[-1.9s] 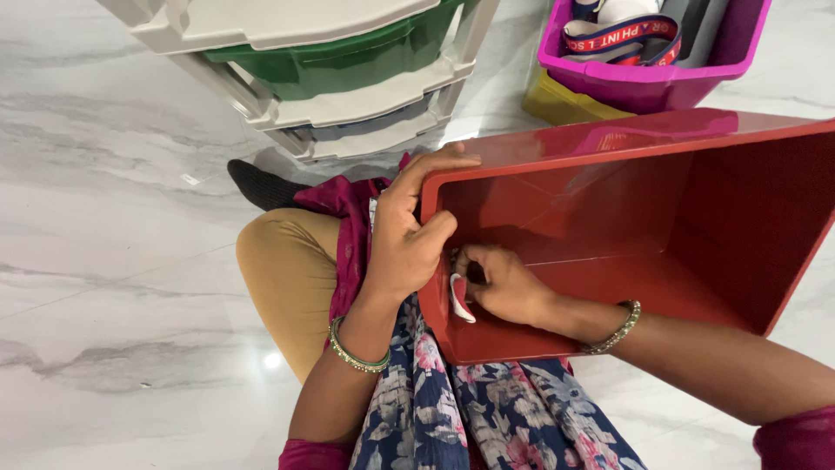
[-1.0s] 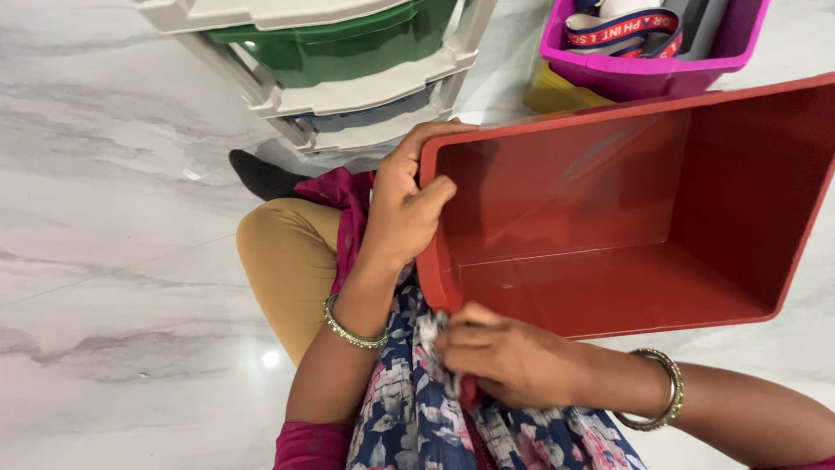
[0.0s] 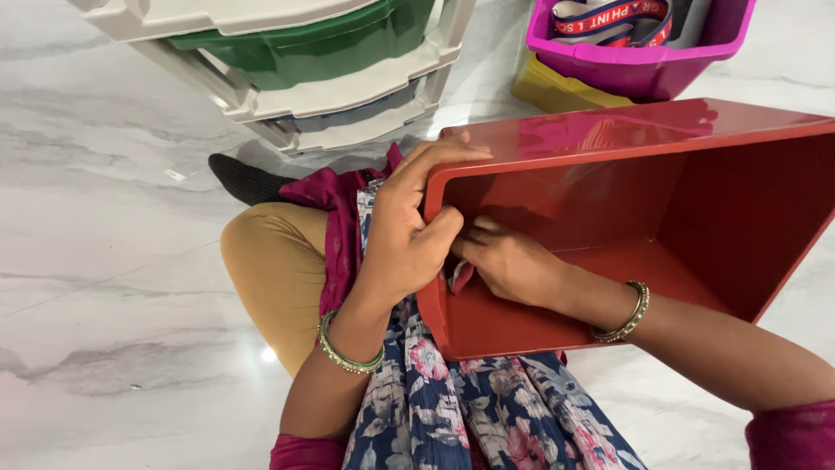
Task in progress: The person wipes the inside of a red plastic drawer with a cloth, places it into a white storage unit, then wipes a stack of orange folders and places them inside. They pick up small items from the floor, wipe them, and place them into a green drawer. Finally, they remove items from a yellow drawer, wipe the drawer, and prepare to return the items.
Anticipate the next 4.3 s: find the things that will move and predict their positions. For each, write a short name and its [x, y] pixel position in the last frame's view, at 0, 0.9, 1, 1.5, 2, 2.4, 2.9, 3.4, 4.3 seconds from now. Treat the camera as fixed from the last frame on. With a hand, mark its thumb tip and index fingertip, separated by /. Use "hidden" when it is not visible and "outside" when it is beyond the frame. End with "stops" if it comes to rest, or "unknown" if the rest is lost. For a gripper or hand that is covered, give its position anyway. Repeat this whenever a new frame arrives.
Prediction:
red and white patterned cloth: [461, 272] [589, 268] [613, 221] [571, 226] [538, 230] [537, 213] [563, 188] [570, 159] [610, 186]
right hand: [480, 268]/[456, 247] [608, 272]/[612, 259] [637, 232]/[644, 210] [607, 174]/[599, 141] [571, 246]/[541, 212] [559, 211]/[559, 190] [569, 211]/[552, 172] [518, 194]/[499, 153] [610, 188]/[626, 141]

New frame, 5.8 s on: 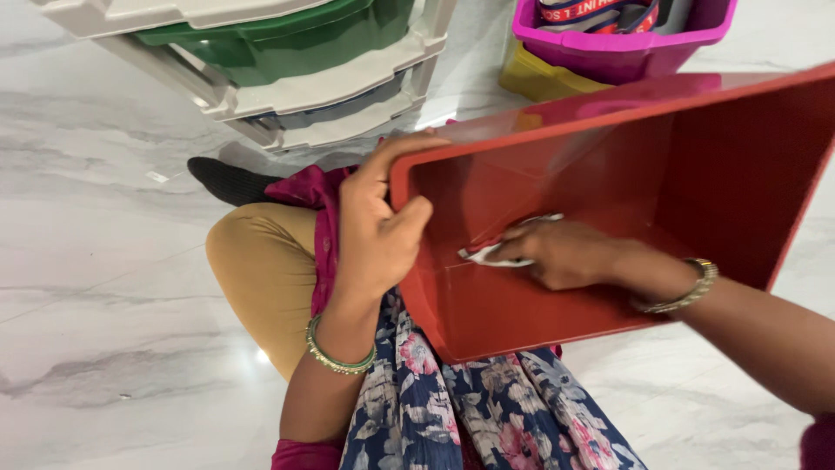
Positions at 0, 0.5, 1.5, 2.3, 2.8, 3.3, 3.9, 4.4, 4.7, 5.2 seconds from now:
red plastic drawer: [600, 215] [601, 172] [588, 176] [619, 172] [607, 190] [594, 177] [577, 177] [677, 210] [661, 198] [640, 173]
red and white patterned cloth: [506, 248] [493, 240] [769, 97] [623, 173] [539, 229] [572, 259] [709, 233] outside outside [710, 173]
left hand: [417, 200]/[440, 145] [410, 198]/[431, 139] [404, 190]/[425, 125] [426, 202]/[454, 139] [426, 195]/[454, 135] [401, 172]/[420, 119] [520, 328]/[495, 267] [539, 290]/[491, 279] [512, 212]/[477, 219] [474, 203]/[446, 219]
right hand: [534, 267]/[483, 257] [480, 288]/[487, 263] [726, 139]/[713, 118] [591, 241]/[617, 183] [528, 269]/[523, 221] [568, 294]/[558, 277] [714, 250]/[708, 247] outside [769, 269]/[789, 239] [673, 200]/[710, 154]

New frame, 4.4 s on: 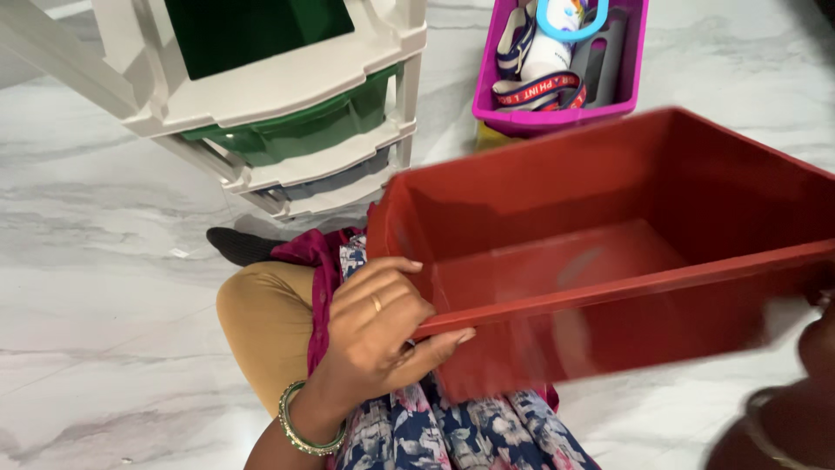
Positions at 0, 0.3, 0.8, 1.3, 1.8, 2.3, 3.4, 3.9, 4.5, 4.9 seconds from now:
red plastic drawer: [594, 255] [561, 247] [546, 228] [558, 230] [532, 242] [553, 227] [549, 260] [585, 254] [536, 240] [502, 259]
red and white patterned cloth: [815, 303] [759, 283] [609, 223] [478, 290] [637, 225] [511, 284] [684, 358] [731, 287] [522, 310] [665, 219]
left hand: [470, 332]/[428, 325] [444, 266]/[416, 274] [413, 260]/[394, 276] [381, 284]/[394, 283] [368, 250]/[347, 284] [378, 223]/[365, 266] [361, 239]/[352, 256] [561, 270]/[510, 214] [455, 297]/[385, 256] [387, 339]/[352, 274]
right hand: [766, 255]/[771, 234] [674, 301]/[683, 275] [587, 246]/[603, 208] [425, 341]/[398, 300] [625, 222]/[599, 203] [437, 328]/[442, 274] [707, 241]/[698, 223] [763, 250]/[778, 222] [470, 431]/[466, 320] [651, 234]/[653, 192]

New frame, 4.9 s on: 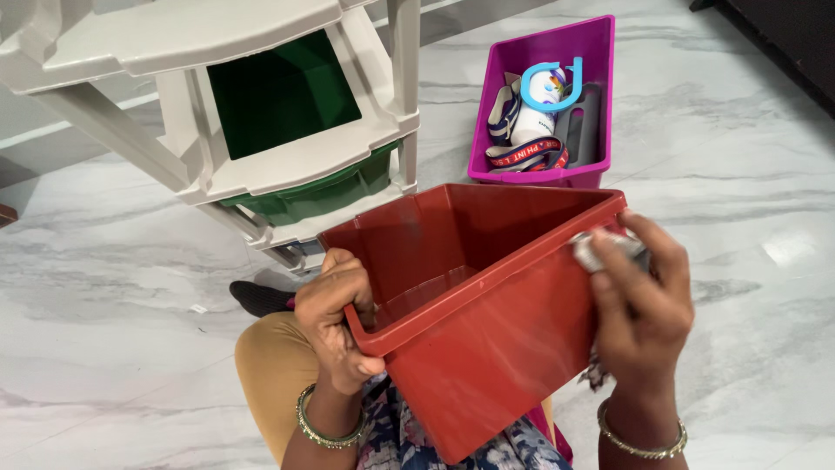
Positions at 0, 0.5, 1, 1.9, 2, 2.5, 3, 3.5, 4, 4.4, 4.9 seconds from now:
red plastic drawer: [476, 300] [501, 334] [461, 334] [499, 311] [494, 313] [487, 305] [448, 310] [430, 312] [521, 291] [488, 315] [469, 314]
red and white patterned cloth: [613, 261] [568, 275] [523, 289] [470, 306] [513, 288] [556, 291] [569, 270] [623, 265] [668, 260] [581, 276] [584, 303]
left hand: [379, 369]/[352, 320] [309, 291]/[387, 275] [372, 334]/[352, 285] [341, 299]/[346, 319] [334, 300]/[335, 319] [320, 275]/[332, 305] [280, 279]/[300, 305] [273, 279]/[282, 297] [359, 235]/[366, 250] [467, 274]/[419, 271] [362, 280]/[351, 287]
right hand: [604, 274]/[601, 239] [688, 378]/[629, 269] [502, 342]/[517, 265] [430, 385]/[431, 315] [486, 339]/[483, 288] [480, 338]/[507, 268] [509, 304]/[543, 244] [555, 261]/[543, 241] [656, 275]/[656, 232] [551, 389]/[569, 276] [579, 281]/[574, 229]

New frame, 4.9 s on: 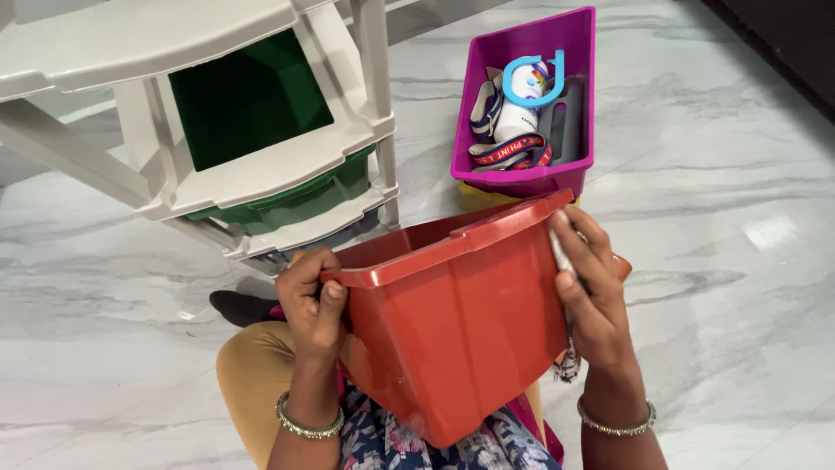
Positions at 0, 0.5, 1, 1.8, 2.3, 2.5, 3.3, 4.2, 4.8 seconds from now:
red plastic drawer: [450, 311] [454, 334] [439, 299] [358, 269] [309, 182] [309, 196] [256, 95] [206, 208] [206, 208]
red and white patterned cloth: [565, 294] [568, 426] hidden hidden hidden hidden [355, 220] [539, 318] [603, 372]
left hand: [338, 281]/[331, 288] [298, 343]/[312, 347] outside/[232, 324] [87, 413]/[137, 272] outside/[56, 198] [135, 397]/[89, 280] [167, 191]/[67, 191] [532, 339]/[536, 307] [573, 365]/[569, 317]
right hand: [559, 273]/[554, 219] [578, 327]/[592, 308] [558, 273]/[574, 235] [467, 210]/[492, 159] [456, 194]/[487, 149] [435, 253]/[471, 210] [336, 139]/[369, 97] [542, 330]/[552, 306] [605, 354]/[610, 355]

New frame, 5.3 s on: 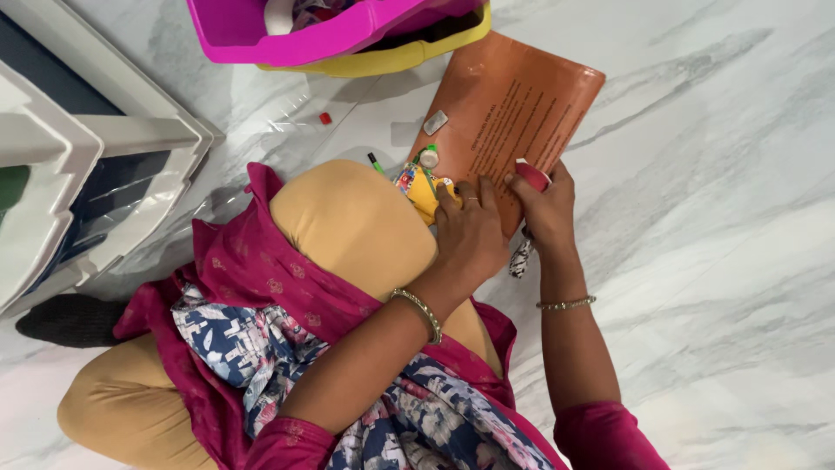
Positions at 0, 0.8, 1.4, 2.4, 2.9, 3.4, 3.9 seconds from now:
red and white patterned cloth: [530, 196] [636, 256] [462, 296] [248, 358] [349, 160] [203, 292] [440, 114]
stack of orange folders: [509, 131] [620, 171] [335, 234] [329, 224] [303, 257] [339, 241] [329, 246]
left hand: [498, 231]/[478, 179] [503, 218]/[470, 167] [259, 295]/[262, 259] [230, 294]/[288, 276] [214, 312]/[263, 262] [222, 301]/[267, 255] [217, 301]/[269, 251]
right hand: [512, 173]/[524, 157] [613, 231]/[638, 203] [469, 255]/[461, 241] [278, 400]/[246, 369] [369, 200]/[348, 158] [246, 344]/[198, 285] [447, 146]/[454, 110]

